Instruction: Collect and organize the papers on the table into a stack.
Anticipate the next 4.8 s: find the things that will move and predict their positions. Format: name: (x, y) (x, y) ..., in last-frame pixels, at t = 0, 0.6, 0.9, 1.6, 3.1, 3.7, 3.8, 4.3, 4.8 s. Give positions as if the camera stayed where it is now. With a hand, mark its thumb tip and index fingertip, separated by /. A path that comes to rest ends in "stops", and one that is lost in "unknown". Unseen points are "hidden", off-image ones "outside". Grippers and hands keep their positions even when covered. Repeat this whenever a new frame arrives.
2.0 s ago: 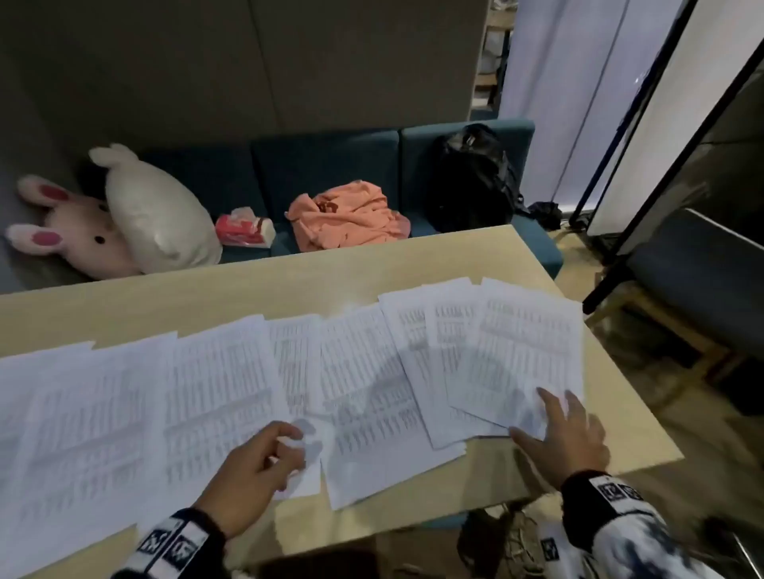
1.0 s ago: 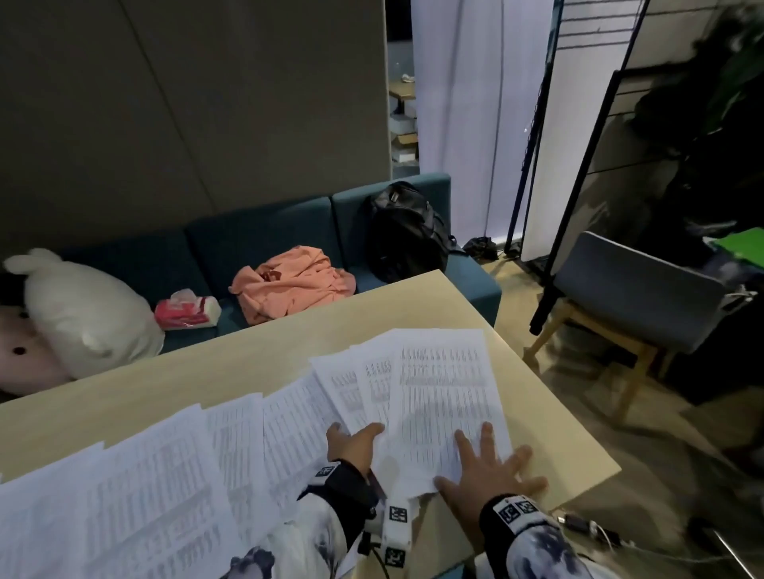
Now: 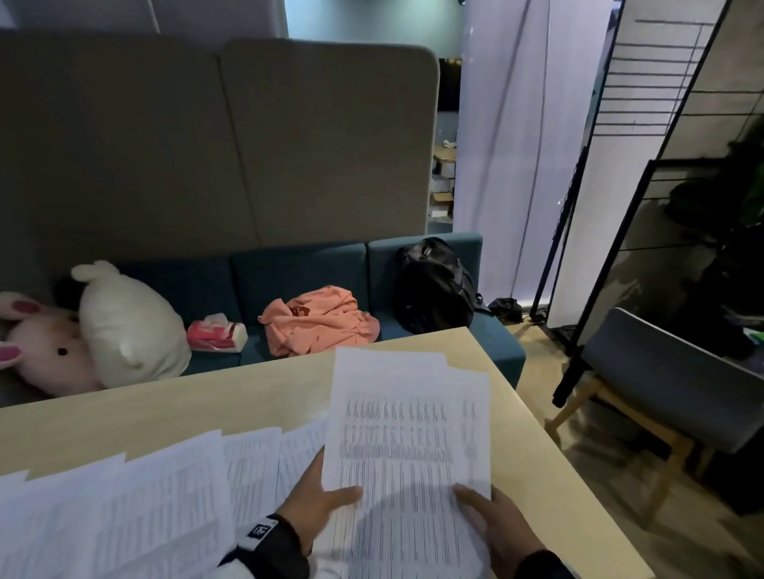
stack of printed papers: (408, 466) (406, 496) (466, 479) (479, 532) (403, 517) (365, 512) (356, 517) (344, 515) (361, 505)
printed paper sheet: (301, 456) (301, 456) (321, 524) (359, 517) (292, 393) (330, 510) (329, 513) hidden hidden
overlapping printed paper sheets: (167, 513) (167, 513) (167, 513) (167, 513) (167, 513) (167, 513) (167, 513) (149, 550) (152, 559)
left hand: (371, 493)/(355, 444) (344, 497)/(339, 483) (315, 546)/(306, 514) (348, 539)/(307, 489) (267, 393)/(266, 359) (296, 524)/(299, 495) (294, 522)/(297, 492) (193, 536)/(159, 519) outside/(54, 549)
right hand: (446, 490)/(447, 486) (434, 520)/(430, 499) (495, 493)/(498, 481) (511, 544)/(509, 531) (435, 543)/(433, 535) (376, 472)/(376, 475) (380, 469)/(367, 481) (374, 522)/(372, 497) (394, 529)/(392, 507)

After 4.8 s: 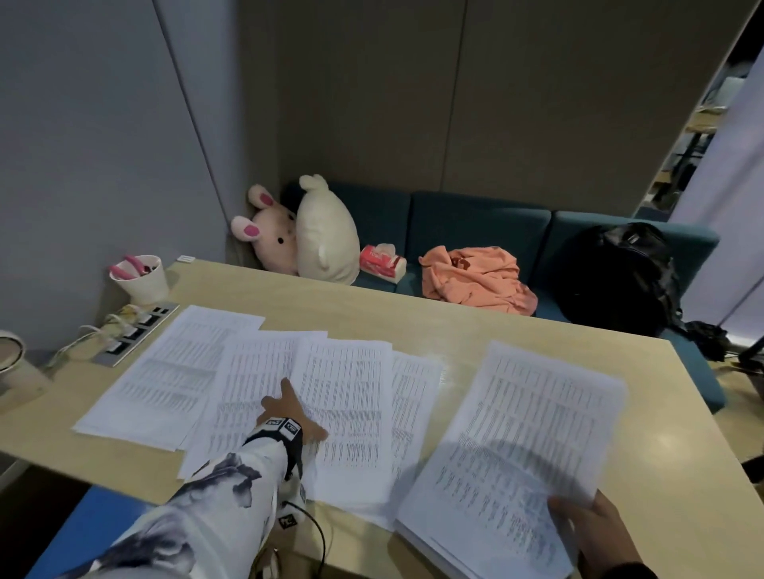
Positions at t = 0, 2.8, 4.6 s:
stack of printed papers: (516, 466) (517, 471) (450, 447)
overlapping printed paper sheets: (349, 418) (443, 377) hidden
printed paper sheet: (248, 394) (248, 394) (291, 416)
left hand: (326, 435)/(282, 377) (410, 339)/(405, 319) (287, 463)/(239, 388)
right hand: (549, 504)/(547, 483) (532, 516)/(534, 489) (474, 495)/(480, 456)

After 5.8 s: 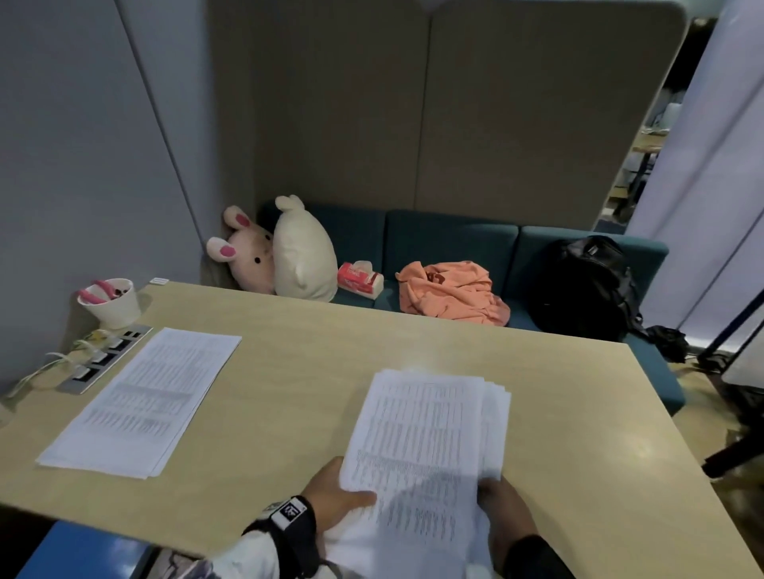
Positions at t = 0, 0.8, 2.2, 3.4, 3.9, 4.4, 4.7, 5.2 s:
stack of printed papers: (424, 472) (408, 431) (393, 461) (394, 462) (415, 480) (393, 477) (390, 479) (397, 432)
thin pile of printed papers: (146, 400) (146, 400) (148, 395) (218, 415) (318, 371) (374, 472) hidden hidden
left hand: (382, 500)/(363, 472) (371, 451)/(367, 414) (186, 462)/(161, 448) (158, 444)/(146, 436) (259, 405)/(266, 356) (335, 498)/(335, 466) (326, 505)/(343, 470) (343, 430)/(345, 411)
right hand: (465, 478)/(453, 482) (421, 469)/(421, 443) (414, 491)/(412, 470) (401, 494)/(414, 474) (420, 501)/(419, 485) (430, 455)/(421, 465) (411, 480)/(416, 471) (410, 448)/(408, 423)

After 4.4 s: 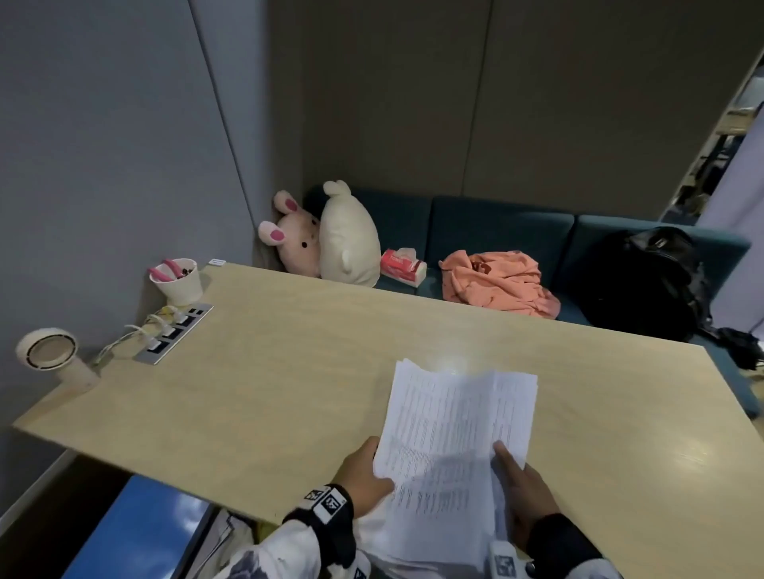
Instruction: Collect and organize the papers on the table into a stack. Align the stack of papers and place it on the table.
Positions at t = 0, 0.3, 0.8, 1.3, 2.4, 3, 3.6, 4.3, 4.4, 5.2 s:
stack of printed papers: (451, 466) (448, 467) (460, 421) (459, 395) (463, 398) (469, 400) (464, 396) (461, 391) (468, 391) (465, 385)
left hand: (393, 480)/(392, 450) (384, 486)/(400, 454) (404, 416)/(403, 397) (420, 396)/(419, 370) (414, 410)/(417, 382) (410, 307)/(406, 330) (418, 341)/(407, 334) (407, 413)/(416, 391) (407, 440)/(421, 416) (390, 451)/(409, 439)
right hand: (491, 447)/(480, 456) (472, 470)/(475, 461) (479, 439)/(473, 413) (495, 431)/(495, 412) (503, 434)/(493, 407) (541, 325)/(533, 364) (541, 340)/(506, 355) (499, 437)/(486, 420) (496, 454)/(482, 438) (505, 483)/(491, 464)

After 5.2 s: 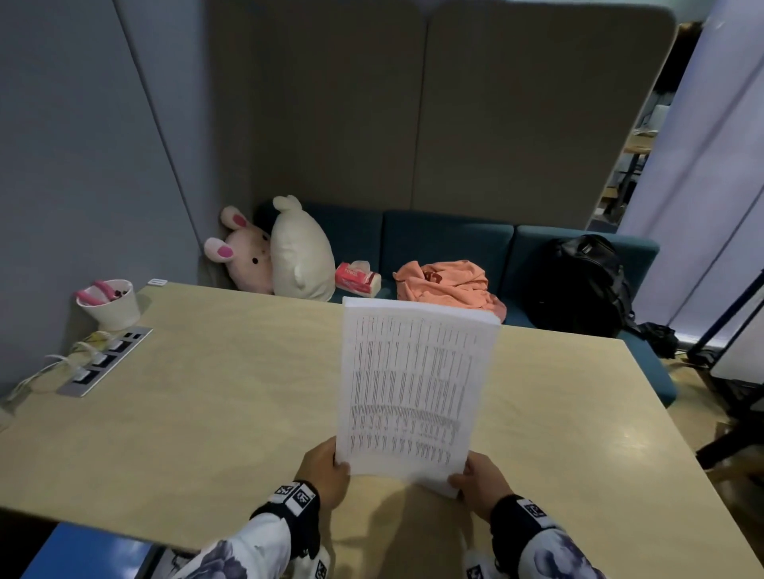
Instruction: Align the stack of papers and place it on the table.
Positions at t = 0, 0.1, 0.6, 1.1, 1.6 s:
stack of printed papers: (412, 392) (410, 388) (403, 428) (355, 420) (240, 414)
left hand: (340, 464)/(359, 450) (340, 462)/(356, 449) (337, 483)/(352, 465) (289, 479)/(303, 466) (172, 468)/(172, 469)
right hand: (453, 483)/(440, 466) (454, 480)/(441, 463) (460, 511)/(460, 501) (412, 476)/(402, 487) (272, 485)/(273, 482)

